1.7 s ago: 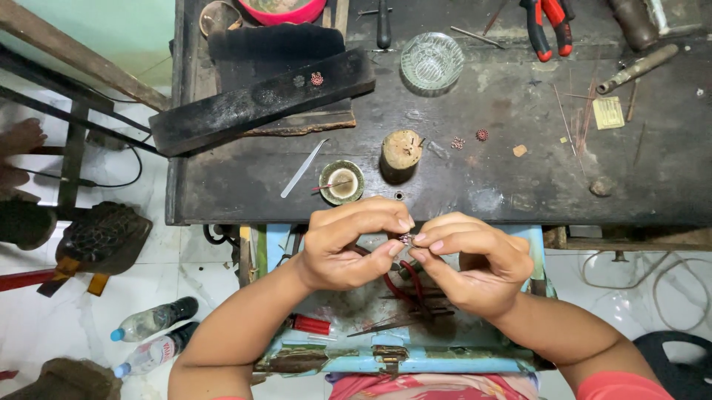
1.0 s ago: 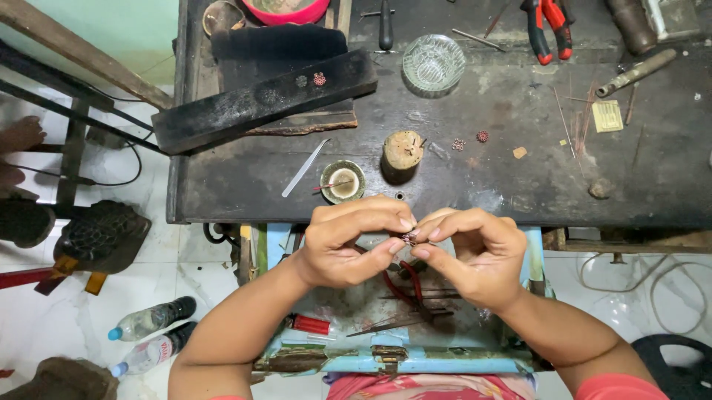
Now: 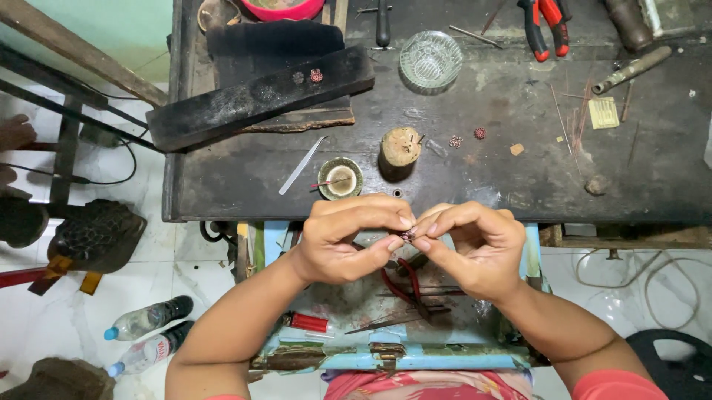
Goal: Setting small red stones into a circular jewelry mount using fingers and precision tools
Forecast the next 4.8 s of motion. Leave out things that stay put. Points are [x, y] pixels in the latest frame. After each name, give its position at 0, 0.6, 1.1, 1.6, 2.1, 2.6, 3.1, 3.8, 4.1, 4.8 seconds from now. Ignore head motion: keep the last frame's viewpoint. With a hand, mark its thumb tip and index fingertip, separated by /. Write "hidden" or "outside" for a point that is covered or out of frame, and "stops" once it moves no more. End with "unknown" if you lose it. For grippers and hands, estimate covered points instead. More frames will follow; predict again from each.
small round copper-red jewelry mount: [407, 236] [379, 202] [362, 169] [373, 175] [367, 169] [382, 183] [397, 193] [398, 191] [396, 189] [392, 188]
left hand: [403, 238]/[406, 230] [375, 207]/[377, 193] [357, 177]/[358, 160] [368, 180]/[371, 164] [361, 175]/[366, 160] [376, 187]/[380, 172] [389, 199]/[391, 184] [390, 198]/[392, 183] [389, 195]/[390, 180] [387, 191]/[388, 176]
right hand: [415, 241]/[432, 239] [446, 179]/[455, 171] [415, 222]/[410, 211] [414, 218]/[411, 208] [416, 221]/[414, 217] [414, 180]/[418, 178] [410, 199]/[413, 196] [411, 194]/[422, 195] [406, 192]/[414, 194] [396, 197]/[397, 196]

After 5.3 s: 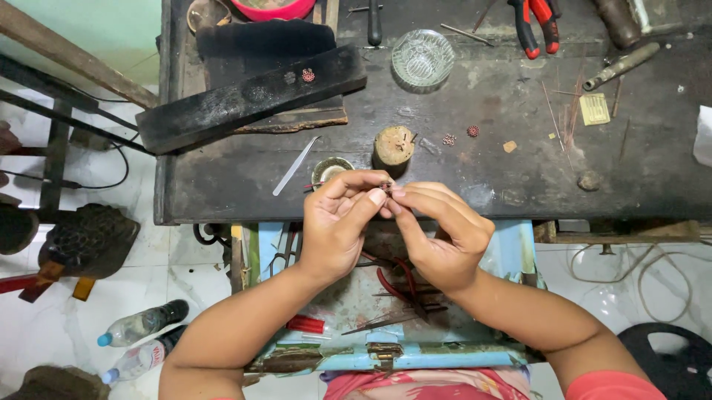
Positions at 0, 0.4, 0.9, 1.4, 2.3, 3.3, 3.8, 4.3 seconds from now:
small round copper-red jewelry mount: [386, 189] [386, 191] [385, 190] [386, 193] [428, 197] [433, 219] stops
left hand: [379, 192]/[381, 177] [380, 193]/[383, 178] [379, 192]/[382, 177] [380, 196]/[382, 181] [417, 198]/[420, 193] [422, 232]/[423, 226] [417, 236]/[420, 229] [418, 238]/[420, 228]
right hand: [392, 198]/[395, 199] [391, 199]/[394, 202] [390, 199]/[394, 202] [393, 202]/[392, 204] [420, 197]/[443, 191] [424, 222]/[451, 218] [427, 226]/[450, 223] [425, 223]/[447, 224]

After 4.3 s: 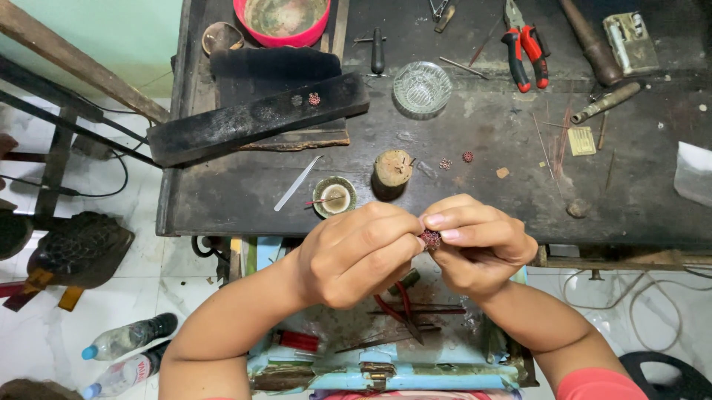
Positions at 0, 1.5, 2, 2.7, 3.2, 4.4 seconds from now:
small round copper-red jewelry mount: [431, 239] [435, 233] [434, 232] [433, 233] [432, 208] [427, 150]
left hand: [416, 253]/[418, 244] [419, 241]/[427, 237] [418, 233]/[426, 229] [420, 238]/[422, 232] [383, 227]/[381, 217] [313, 266]/[286, 235]
right hand: [422, 241]/[443, 243] [421, 238]/[449, 236] [423, 236]/[450, 233] [424, 238]/[449, 233] [424, 209]/[448, 211] [423, 157]/[439, 146]

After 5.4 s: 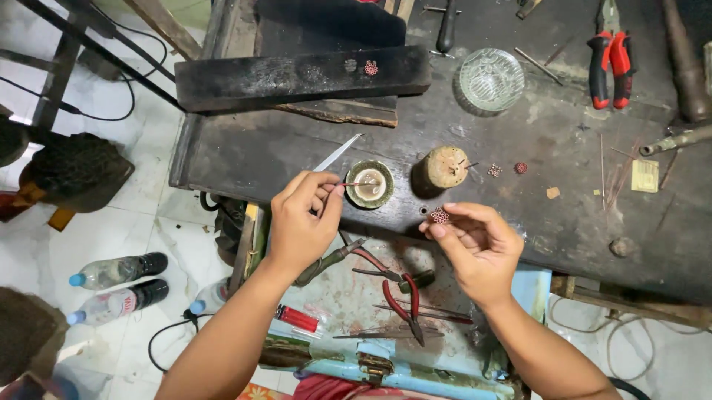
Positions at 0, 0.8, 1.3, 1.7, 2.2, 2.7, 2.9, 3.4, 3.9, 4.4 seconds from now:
small round copper-red jewelry mount: [439, 217] [436, 214] [432, 213] [429, 212] [429, 210] [430, 216] [431, 223] [433, 236] [427, 244] [427, 245]
thin red-handled applicator stick: [356, 183] [355, 179] [356, 178] [356, 180] [357, 182] [360, 198] [370, 222] [393, 238] [397, 246] [399, 249]
left hand: [336, 188]/[338, 182] [335, 183]/[338, 183] [337, 184]/[339, 182] [338, 185]/[340, 184] [338, 184]/[341, 186] [345, 197]/[350, 199] [357, 223]/[359, 221] [363, 239]/[363, 239] [370, 246]/[370, 246] [373, 248]/[374, 248]
right hand: [436, 227]/[447, 209] [437, 227]/[446, 209] [434, 226]/[441, 208] [430, 225]/[437, 206] [432, 219]/[437, 201] [432, 223]/[441, 208] [431, 230]/[441, 215] [438, 239]/[437, 231] [437, 242]/[428, 237] [436, 243]/[423, 238]

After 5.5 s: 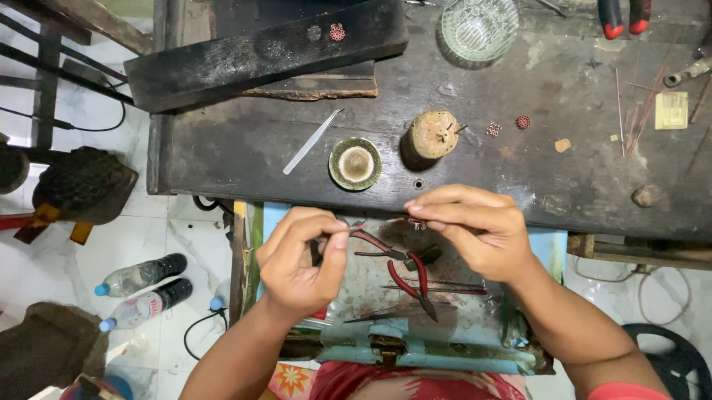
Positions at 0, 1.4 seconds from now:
small round copper-red jewelry mount: [417, 221] [430, 192]
thin red-handled applicator stick: [355, 226] [348, 169]
left hand: [341, 228]/[344, 229] [324, 177]/[328, 181]
right hand: [427, 219]/[412, 216] [440, 195]/[439, 187]

